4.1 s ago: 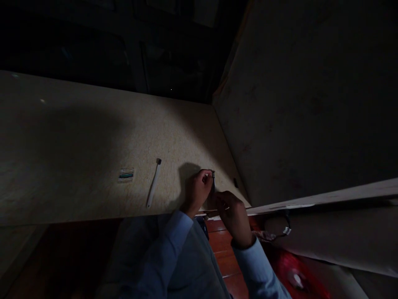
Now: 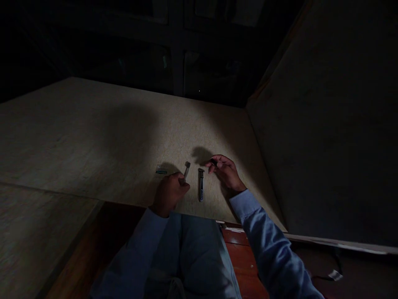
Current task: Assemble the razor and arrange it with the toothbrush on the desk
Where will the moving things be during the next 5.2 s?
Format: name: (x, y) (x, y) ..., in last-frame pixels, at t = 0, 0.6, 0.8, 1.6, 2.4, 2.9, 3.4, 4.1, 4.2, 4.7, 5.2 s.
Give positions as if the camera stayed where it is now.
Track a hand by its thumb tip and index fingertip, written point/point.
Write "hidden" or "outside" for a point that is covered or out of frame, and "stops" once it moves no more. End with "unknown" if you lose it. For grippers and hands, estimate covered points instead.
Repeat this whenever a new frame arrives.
white toothbrush: (185, 177) (192, 170) (195, 166) (207, 166) (199, 171) (202, 172) (202, 173) (201, 169) (201, 169) (206, 172) (204, 172)
dark razor cartridge: (213, 163) (217, 161) (217, 161) (215, 161) (208, 168) (208, 173) (208, 173) (210, 166) stops
left hand: (185, 185)/(187, 182) (195, 163)/(200, 162) (198, 168)/(198, 158) (205, 174)/(211, 160) (208, 173)/(207, 163) (210, 175)/(211, 172) (210, 175)/(210, 174) (200, 173)/(205, 170) (201, 173)/(206, 169) (204, 177)/(210, 173) (202, 176)/(207, 172)
right hand: (216, 164)/(212, 161) (220, 163)/(212, 160) (219, 163)/(212, 160) (216, 163)/(212, 158) (211, 171)/(204, 166) (212, 175)/(205, 170) (213, 178)/(204, 172) (212, 172)/(208, 164) stops

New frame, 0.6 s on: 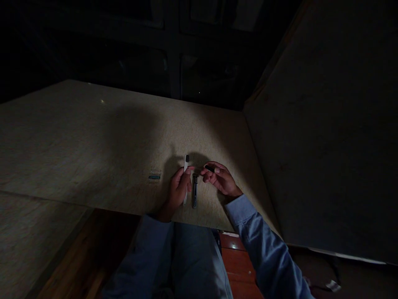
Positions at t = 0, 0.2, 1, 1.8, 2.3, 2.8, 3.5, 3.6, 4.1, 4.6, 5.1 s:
white toothbrush: (185, 176) (188, 171) (200, 172) (192, 177) (194, 179) (194, 180) (194, 175) stops
dark razor cartridge: (210, 168) (209, 168) (208, 167) (200, 174) (199, 179) (199, 179) (202, 172) (202, 171) (202, 173) (200, 174) (199, 176)
left hand: (188, 169)/(194, 168) (191, 174)/(192, 163) (199, 180)/(204, 166) (201, 179)/(200, 169) (203, 182)/(204, 179) (202, 182)/(203, 181) (193, 179)/(199, 176) (194, 179)/(199, 175) (197, 183)/(204, 179) stops
right hand: (213, 169)/(206, 166) (213, 170)/(205, 165) (209, 169)/(206, 164) (204, 177)/(198, 172) (205, 182)/(198, 176) (206, 185)/(197, 179) (205, 178)/(201, 169) (204, 178)/(201, 170) (204, 177)/(201, 168) (203, 179)/(201, 170) (203, 182)/(200, 172)

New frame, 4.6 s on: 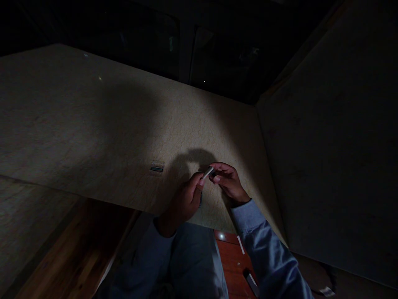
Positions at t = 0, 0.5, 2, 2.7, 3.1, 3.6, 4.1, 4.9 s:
white toothbrush: (205, 176) (205, 175) (184, 184) (195, 188) (199, 175) (205, 179) (200, 176) (198, 175)
dark razor cartridge: (213, 174) (212, 176) (201, 174) (212, 180) stops
left hand: (203, 182)/(209, 176) (202, 181)/(208, 176) (202, 176)/(195, 182) (212, 180)/(205, 187) (200, 177)/(205, 181) (203, 185)/(206, 189) (198, 180)/(202, 186) (196, 179)/(200, 186)
right hand: (212, 179)/(210, 168) (212, 182)/(209, 170) (210, 190)/(205, 170) (215, 190)/(206, 174) (214, 186)/(207, 172) (212, 183)/(210, 170) (212, 185)/(208, 171) (210, 188)/(207, 172)

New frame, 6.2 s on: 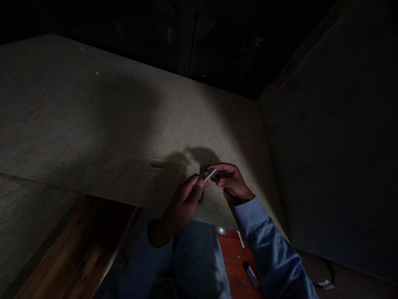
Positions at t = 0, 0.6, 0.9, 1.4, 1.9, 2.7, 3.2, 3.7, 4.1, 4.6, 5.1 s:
white toothbrush: (207, 179) (210, 183) (206, 177) (208, 180) (183, 174) (182, 179) (182, 182) (185, 180) (185, 178) stops
dark razor cartridge: (215, 177) (216, 176) (215, 177) (221, 167) (220, 167) (229, 167) (224, 168) (225, 168) (216, 170) stops
left hand: (203, 180)/(207, 189) (206, 183)/(207, 196) (203, 180)/(204, 190) (205, 184)/(205, 195) (182, 185)/(186, 168) (180, 188)/(185, 172) (182, 188)/(187, 174) (182, 187)/(189, 175) (183, 185)/(189, 174) stops
right hand: (214, 185)/(211, 169) (216, 187)/(212, 170) (216, 187)/(212, 170) (224, 176)/(216, 163) (221, 175)/(218, 161) (226, 175)/(222, 165) (226, 174)/(220, 166) (223, 175)/(221, 163) (216, 180)/(212, 168) (217, 180)/(212, 168) (217, 177)/(213, 169)

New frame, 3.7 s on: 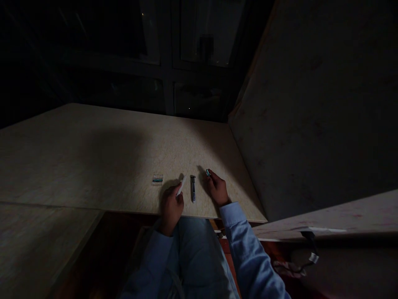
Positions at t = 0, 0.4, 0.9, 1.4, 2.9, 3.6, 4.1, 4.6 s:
white toothbrush: (180, 188) (181, 186) (180, 185) (180, 185) (180, 185) (210, 190) (232, 188) (230, 194)
dark razor cartridge: (208, 173) (203, 176) (201, 176) (202, 175) (201, 179) (245, 195) (251, 195) (251, 195)
left hand: (179, 193)/(183, 184) (180, 192)/(183, 182) (179, 189)/(182, 183) (179, 190)/(182, 183) (180, 190)/(180, 187) (210, 195)/(210, 188) (234, 191)/(234, 190) (233, 189)/(231, 191)
right hand: (207, 177)/(205, 170) (204, 184)/(200, 175) (205, 183)/(200, 175) (204, 180)/(200, 176) (202, 182)/(200, 180) (250, 200)/(246, 197) stops

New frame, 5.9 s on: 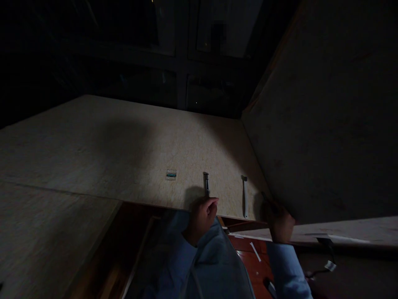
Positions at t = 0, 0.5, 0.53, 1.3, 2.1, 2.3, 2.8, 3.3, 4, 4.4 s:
clear plastic cartridge case: (171, 175) (171, 175) (171, 175) (171, 177) (204, 194) (211, 196) hidden hidden (239, 189) (240, 189)
blue-striped razor cartridge: (171, 175) (171, 175) (171, 175) (171, 178) (206, 192) (213, 195) (250, 197) (265, 198) (258, 201) (256, 200)
left hand: (214, 204)/(220, 202) (181, 190)/(186, 187) (179, 189)/(182, 185) (177, 181)/(171, 167) (206, 196)/(210, 180) (212, 198)/(217, 182) (230, 196)/(234, 179) (239, 194)/(237, 183) (242, 196)/(240, 184) (243, 195)/(242, 183)
right hand: (266, 201)/(267, 202) (256, 209)/(255, 205) (254, 209)/(252, 205) (203, 186)/(208, 179) (209, 191)/(203, 189) (217, 194)/(211, 193) (253, 199)/(250, 201) (266, 203)/(262, 195) (258, 202)/(255, 198) (256, 202)/(254, 197)

